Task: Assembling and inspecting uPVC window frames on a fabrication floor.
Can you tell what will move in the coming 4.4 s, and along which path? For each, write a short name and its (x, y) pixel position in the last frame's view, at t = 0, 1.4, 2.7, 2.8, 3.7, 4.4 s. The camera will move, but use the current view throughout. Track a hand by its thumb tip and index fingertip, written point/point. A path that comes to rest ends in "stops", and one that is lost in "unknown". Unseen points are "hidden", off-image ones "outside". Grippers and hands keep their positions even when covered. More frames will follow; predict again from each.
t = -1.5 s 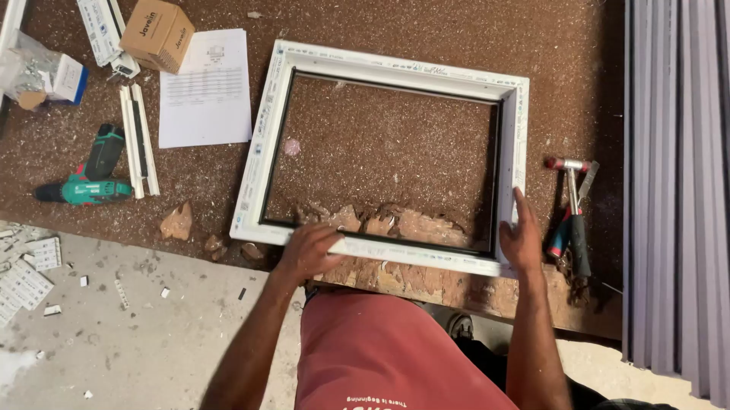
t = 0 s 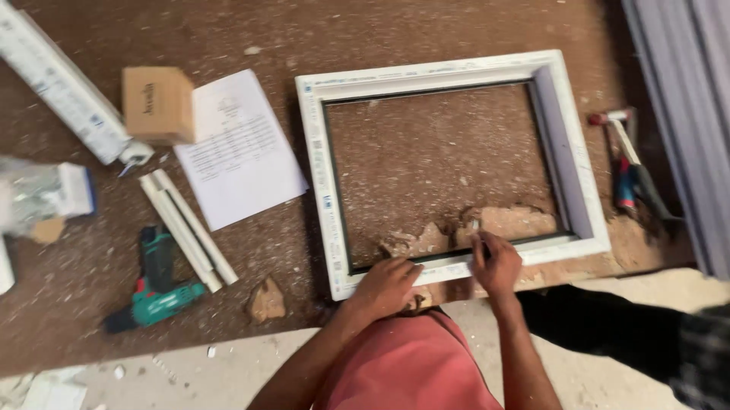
white uPVC mullion bar: (63, 85) (78, 131) (445, 190) (453, 191) (461, 185) (458, 178)
left hand: (420, 292)/(420, 269) (79, 175)/(104, 134) (446, 234)/(427, 216) (453, 249)/(438, 226) (479, 290)/(460, 253) (483, 286)/(457, 255)
right hand: (476, 236)/(480, 234) (489, 258)/(492, 259) (524, 268)/(512, 256) (523, 278)/(512, 263) (491, 288)/(498, 261) (499, 290)/(497, 269)

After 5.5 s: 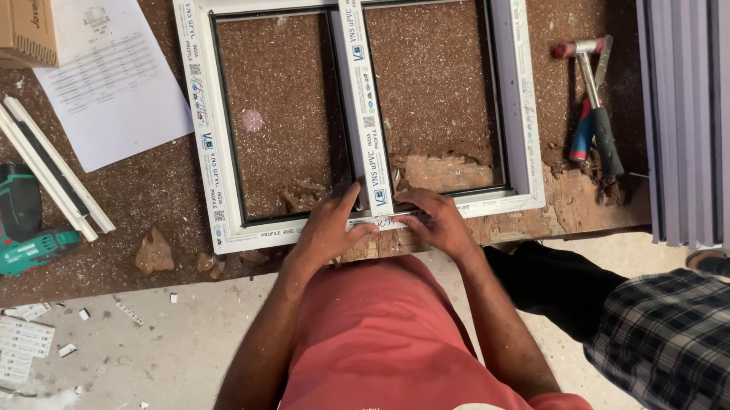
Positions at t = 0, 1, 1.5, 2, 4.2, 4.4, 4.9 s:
white uPVC mullion bar: (364, 105) (313, 254) stops
stapled printed paper sheets: (109, 80) (109, 80) (109, 80) (109, 80) hidden (324, 170) (337, 142)
left hand: (376, 231)/(358, 182) (245, 152)/(237, 132) (211, 144)/(179, 117) (55, 47)/outside unknown
right hand: (399, 221)/(399, 197) (407, 196)/(400, 182) (406, 185)/(400, 174) (407, 170)/(407, 166) (343, 184)/(344, 141) (406, 175)/(372, 165) (385, 160)/(383, 144)

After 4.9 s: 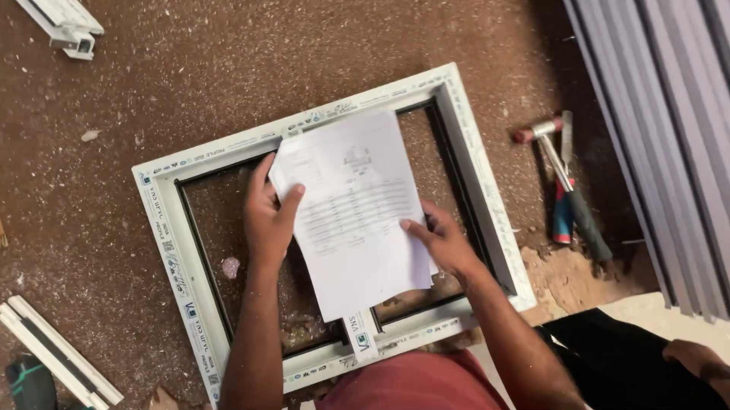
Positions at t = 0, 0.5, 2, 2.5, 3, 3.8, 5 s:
stapled printed paper sheets: (351, 214) (342, 191) (335, 195) (334, 208) (313, 217) (309, 234) (314, 224)
left hand: (300, 187)/(275, 155) (293, 181)/(272, 155) (279, 181)/(287, 171) (272, 183)/(275, 164) (255, 196)/(276, 171) (254, 195)/(275, 199) (156, 172)/(191, 159)
right hand: (402, 227)/(396, 208) (410, 222)/(414, 196) (408, 235)/(411, 240) (401, 256)/(407, 260) (333, 285)/(324, 268) (390, 225)/(393, 208) (319, 280)/(313, 241)

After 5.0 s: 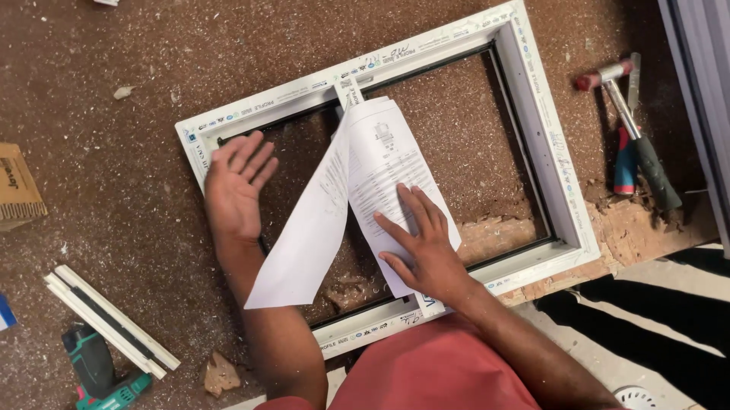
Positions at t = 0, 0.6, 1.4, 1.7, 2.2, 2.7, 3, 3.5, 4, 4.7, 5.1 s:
stapled printed paper sheets: (376, 199) (359, 193) (333, 189) (353, 184) (356, 174) (320, 163) (306, 168) (303, 162) (313, 164) (306, 160) (352, 197)
left hand: (218, 153)/(245, 139) (307, 147)/(323, 138) (280, 192)/(308, 178) (279, 194)/(309, 179) (303, 173)/(332, 156) (305, 169)/(342, 145) (347, 164)/(356, 148) (349, 171)/(348, 145) (325, 166)/(343, 148) (322, 165)/(324, 146) (305, 153)/(308, 139)
right hand: (382, 256)/(376, 217) (305, 246)/(303, 186) (278, 260)/(254, 210) (273, 242)/(261, 192) (263, 230)/(248, 176) (331, 187)/(322, 148) (352, 192)/(340, 152) (375, 197)/(340, 157) (381, 207)/(334, 175) (370, 211)/(330, 167) (415, 180)/(424, 144)

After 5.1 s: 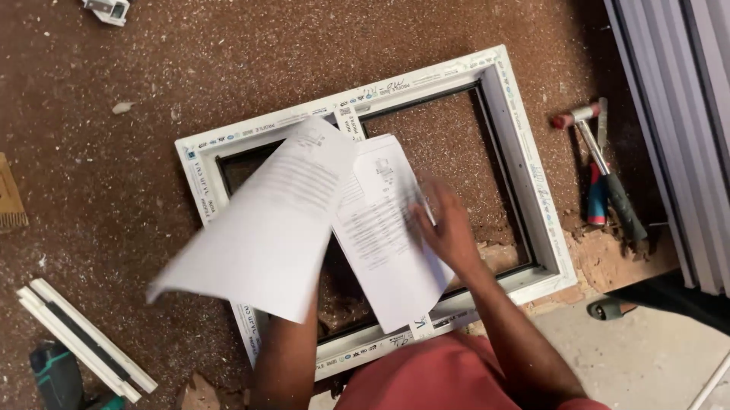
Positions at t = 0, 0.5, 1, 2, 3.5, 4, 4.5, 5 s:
stapled printed paper sheets: (348, 222) (375, 219) (381, 220) (358, 214) (348, 210) (355, 201) (347, 187) (360, 216)
left hand: (304, 177)/(307, 163) (284, 191)/(294, 168) (278, 175)/(307, 153) (289, 171)/(315, 155) (261, 209)/(283, 184) (278, 189)/(307, 157) (285, 186)/(322, 148) (281, 178)/(308, 149)
right hand: (410, 209)/(420, 175) (458, 240)/(461, 229) (479, 239)/(483, 243) (345, 298)/(347, 292) (301, 270)/(291, 238) (285, 212)/(280, 184) (288, 190)/(258, 143) (418, 199)/(426, 169)

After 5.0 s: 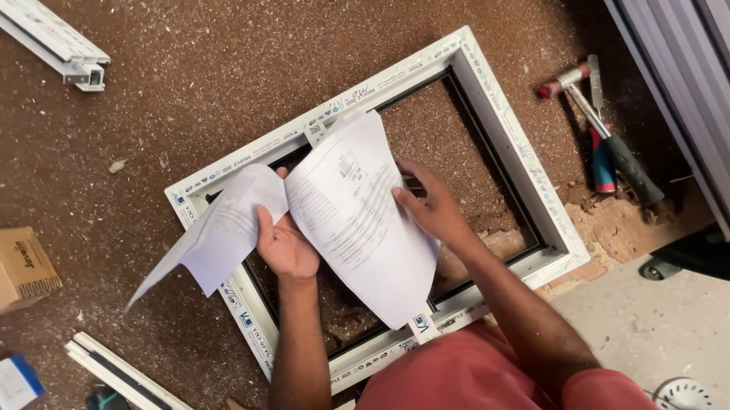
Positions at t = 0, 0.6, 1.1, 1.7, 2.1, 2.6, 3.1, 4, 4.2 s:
stapled printed paper sheets: (342, 222) (371, 242) (389, 265) (434, 291) (453, 292) (486, 309) (502, 314) (429, 288) (406, 282)
left hand: (256, 206)/(276, 172) (275, 241)/(301, 215) (322, 260)/(296, 241) (376, 271)/(337, 245) (408, 295)/(391, 256) (463, 326)/(421, 292) (481, 318)/(469, 309) (356, 298)/(347, 285) (329, 277)/(321, 264)
right hand: (395, 191)/(397, 159) (441, 224)/(435, 220) (456, 234)/(457, 214) (440, 294)/(422, 263) (443, 275)/(426, 258) (448, 285)/(432, 275) (500, 309)/(488, 295) (474, 258)/(452, 191) (450, 259)/(430, 221)

